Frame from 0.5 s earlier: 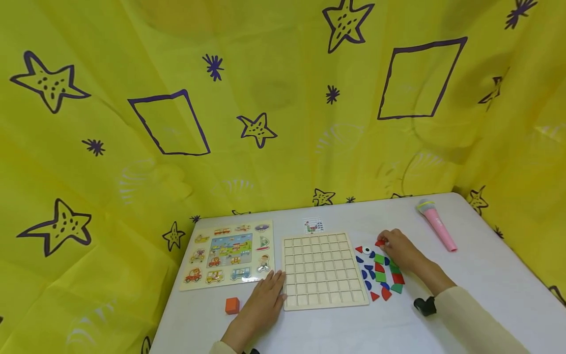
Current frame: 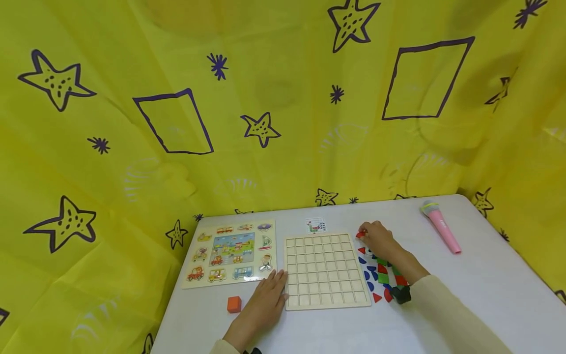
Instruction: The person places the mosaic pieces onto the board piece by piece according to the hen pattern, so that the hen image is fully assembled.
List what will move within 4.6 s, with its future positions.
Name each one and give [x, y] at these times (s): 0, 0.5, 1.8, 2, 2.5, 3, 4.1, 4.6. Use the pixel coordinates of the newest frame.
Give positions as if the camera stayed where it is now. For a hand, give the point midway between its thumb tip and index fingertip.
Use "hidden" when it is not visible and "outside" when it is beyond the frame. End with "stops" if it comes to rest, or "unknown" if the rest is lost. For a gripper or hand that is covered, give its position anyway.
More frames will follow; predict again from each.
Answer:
red quarter-circle mosaic piece: [361, 235] [312, 244] [300, 250] stops
red triangle mosaic piece: [362, 250] [362, 250] [362, 250] [362, 250] [361, 247] [361, 245] [351, 238] [317, 242]
right hand: [364, 237] [316, 246] [304, 251] [306, 251] [345, 243] [365, 248] [353, 240] [320, 245]

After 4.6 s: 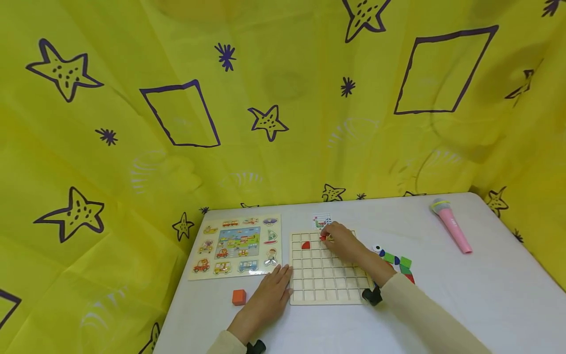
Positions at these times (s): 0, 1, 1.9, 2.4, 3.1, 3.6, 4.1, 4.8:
red triangle mosaic piece: [323, 238] [296, 253] stops
right hand: [326, 241] [300, 258] [301, 258] [310, 255] [377, 247] stops

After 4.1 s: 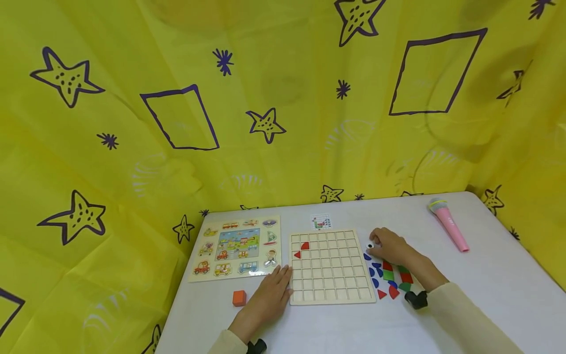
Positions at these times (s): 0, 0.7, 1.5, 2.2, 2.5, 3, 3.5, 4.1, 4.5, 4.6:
white mosaic piece with black eye dot: [371, 246] [370, 245] [359, 240] [312, 249] [308, 253] stops
right hand: [374, 247] [373, 248] [362, 242] [314, 252] [310, 258] [307, 259] [309, 257] [319, 252] [351, 249] [365, 248]

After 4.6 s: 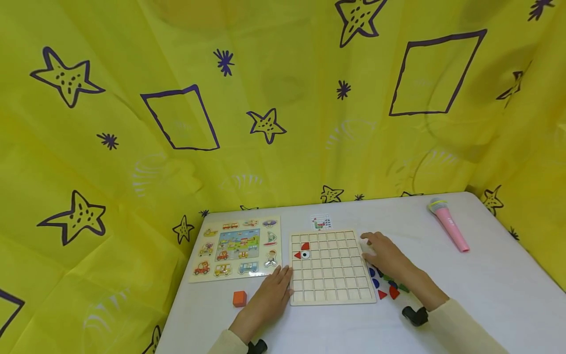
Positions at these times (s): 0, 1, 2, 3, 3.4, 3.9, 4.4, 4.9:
light green square mosaic piece: [404, 260] [407, 255] [394, 244] [338, 247] [314, 258] [307, 264] stops
right hand: [366, 248] [409, 254] [397, 247] [340, 249] [315, 261] [309, 268] [310, 269] [332, 262]

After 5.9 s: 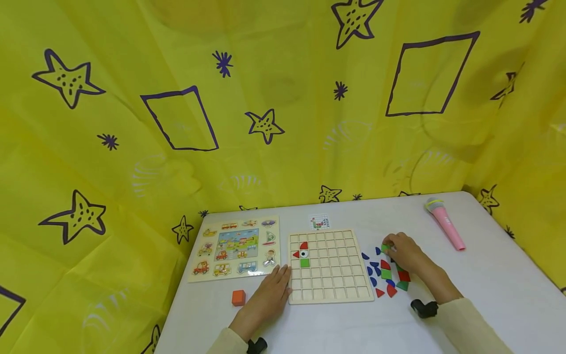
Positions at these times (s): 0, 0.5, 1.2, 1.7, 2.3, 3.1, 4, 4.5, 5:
light green square mosaic piece: [386, 249] [384, 246] [367, 239] [335, 253] [306, 271] stops
right hand: [390, 250] [389, 248] [371, 242] [337, 255] [308, 275] [312, 276] [403, 269] [404, 267] [404, 261]

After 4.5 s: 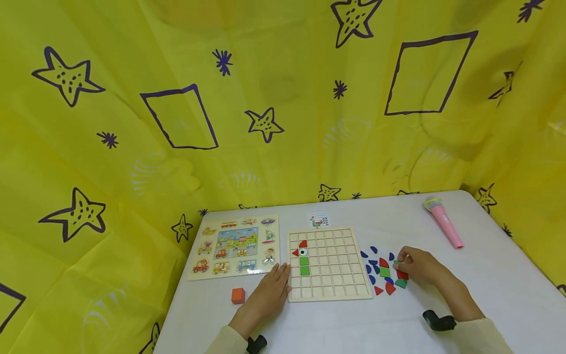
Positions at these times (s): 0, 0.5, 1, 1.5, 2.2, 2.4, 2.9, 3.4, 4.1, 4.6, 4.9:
dark green quarter-circle mosaic piece: [398, 265] [400, 258] [403, 259] [404, 260] [403, 258] [400, 255] [347, 258] [306, 279] stops
right hand: [402, 265] [402, 259] [408, 260] [409, 261] [407, 260] [402, 257] [348, 261] [309, 283] [309, 283] [336, 273] [373, 271]

